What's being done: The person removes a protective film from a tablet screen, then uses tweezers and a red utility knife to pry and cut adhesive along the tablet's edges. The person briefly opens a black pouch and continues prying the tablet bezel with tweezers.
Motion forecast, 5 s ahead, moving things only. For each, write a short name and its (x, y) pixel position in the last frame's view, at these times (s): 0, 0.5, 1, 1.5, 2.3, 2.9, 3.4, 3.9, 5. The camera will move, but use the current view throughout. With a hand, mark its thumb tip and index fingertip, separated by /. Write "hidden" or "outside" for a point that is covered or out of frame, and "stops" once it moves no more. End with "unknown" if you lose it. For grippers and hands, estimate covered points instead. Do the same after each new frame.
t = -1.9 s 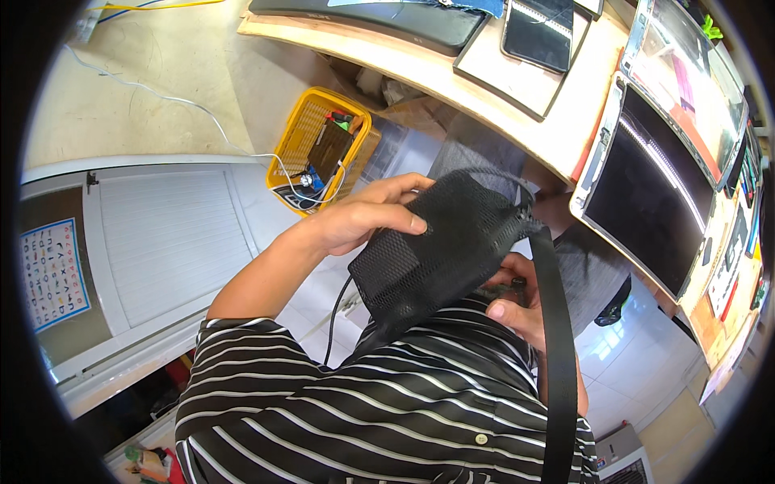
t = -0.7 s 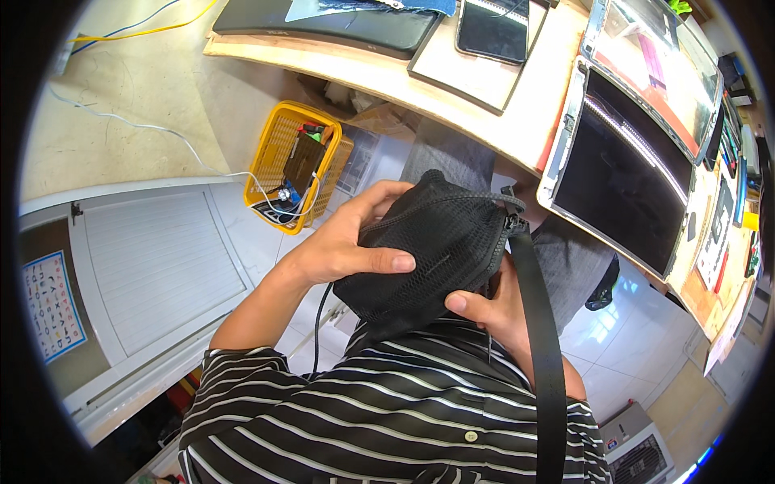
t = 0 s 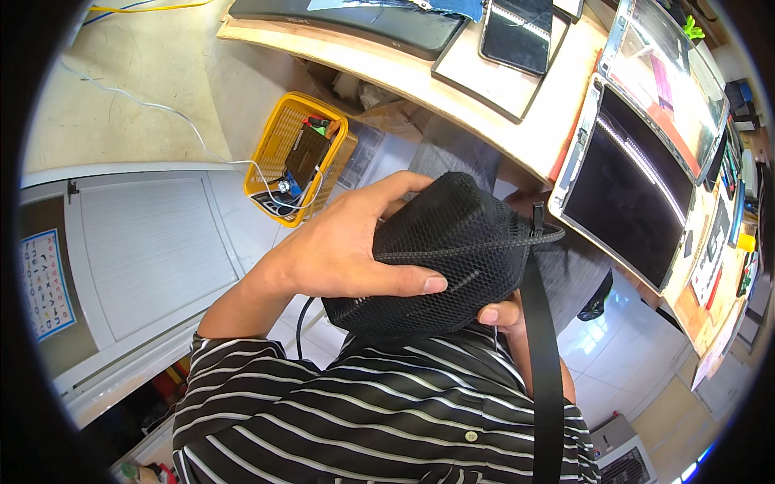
black mesh pouch: (434, 257) (430, 257) (408, 248) (410, 244) (418, 247) (410, 242) (405, 240) (390, 243) (365, 283)
left hand: (443, 287)/(441, 196) (436, 284)/(440, 190) (378, 191)/(419, 202) (389, 189)/(423, 199) (381, 225)/(429, 193) (385, 193)/(415, 197) (373, 180)/(402, 204) (391, 193)/(406, 205) (370, 231)/(379, 248)
right hand: (465, 302)/(451, 227) (462, 301)/(451, 231) (446, 286)/(460, 260) (452, 279)/(458, 255) (459, 286)/(456, 243) (454, 283)/(453, 242) (448, 281)/(452, 246) (446, 280)/(435, 247) (454, 407)/(454, 363)

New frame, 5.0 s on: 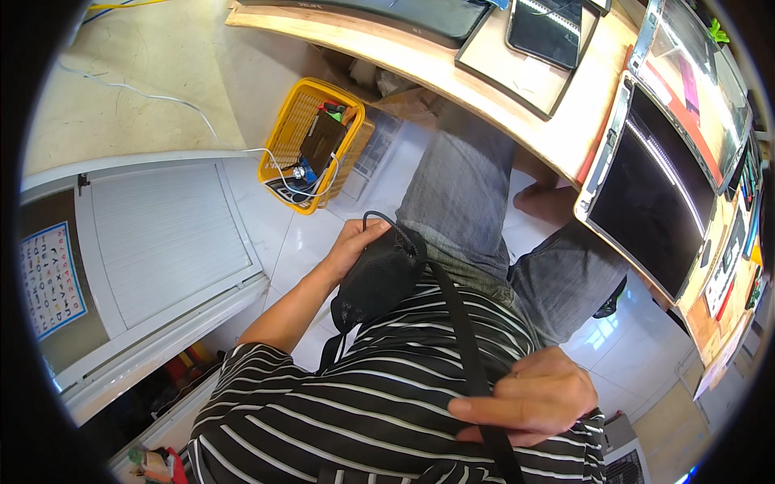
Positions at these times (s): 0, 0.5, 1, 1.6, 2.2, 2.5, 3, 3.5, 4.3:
black mesh pouch: (379, 276) (411, 240) (409, 245) (379, 271) stops
gray precision screwdriver: hidden (443, 340) (430, 298) (519, 288) (690, 333) (727, 136) (682, 68) (670, 62) (666, 48)
left hand: (386, 222)/(395, 240) (422, 165)/(429, 205) (414, 177)/(418, 219) (377, 223)/(385, 203) (568, 144)/(578, 135) (607, 76)/(617, 64) (614, 68)/(642, 52) (618, 63)/(642, 51) (623, 52)/(624, 43)
right hand: (465, 410)/(468, 368) (405, 357)/(382, 282) (384, 324)/(373, 256) (502, 298)/(489, 269) (723, 324)/(713, 305) (719, 131)/(730, 111) (680, 70)/(678, 63) (676, 55)/(680, 53) (661, 48)/(674, 35)

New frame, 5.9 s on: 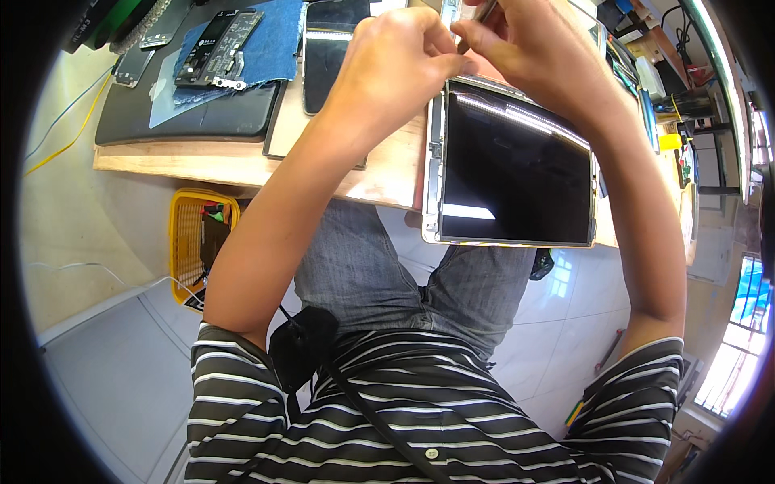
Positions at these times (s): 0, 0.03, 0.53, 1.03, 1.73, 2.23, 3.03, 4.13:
gray precision screwdriver: (477, 19) (479, 19) (482, 20) (477, 23) (498, 27) (509, 185) (479, 211) (458, 228)
left hand: (458, 56)/(450, 40) (452, 56)/(443, 40) (437, 76)/(430, 70) (432, 100)/(424, 88) (436, 77)/(426, 68) (310, 114)/(294, 119) (414, 201)/(425, 228) (411, 196)/(428, 231)
right hand: (460, 25)/(475, 5) (462, 27)/(475, 6) (467, 27)/outside (482, 35)/(483, 1) (500, 37)/(503, 5) (500, 198)/(524, 166) (476, 225)/(487, 204) (456, 229)/(478, 216)

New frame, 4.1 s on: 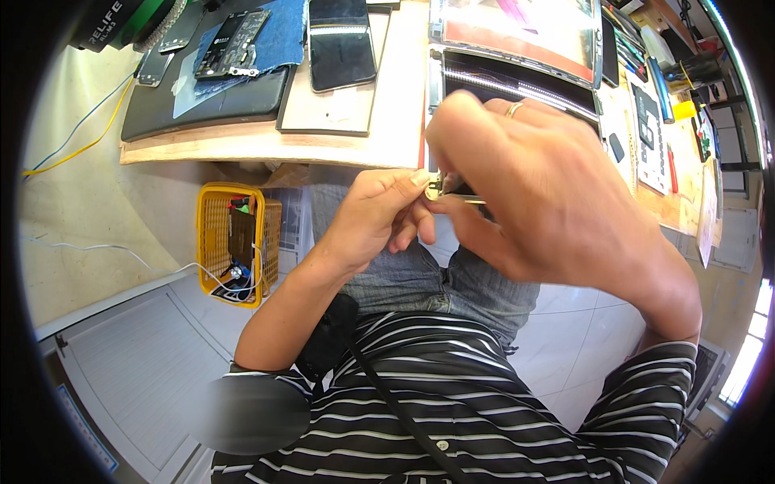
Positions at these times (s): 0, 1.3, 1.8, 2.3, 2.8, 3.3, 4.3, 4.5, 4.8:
gray precision screwdriver: (453, 181) (462, 176) (465, 161) (480, 156) (523, 142) (599, 133) (655, 92) (640, 83) (631, 77)
left hand: (419, 168)/(438, 204) (427, 175)/(431, 207) (419, 198)/(414, 189) (432, 207)/(431, 183) (432, 207)/(434, 194) (422, 207)/(423, 199) (304, 108)/(297, 108) (297, 108)/(290, 109) (282, 113)/(271, 112)
right hand: (454, 186)/(468, 164) (467, 175)/(474, 150) (476, 177)/(470, 149) (475, 176)/(482, 142) (519, 156)/(544, 124) (597, 141)/(622, 114) (651, 98)/(663, 85) (638, 92)/(651, 80) (632, 81)/(639, 70)

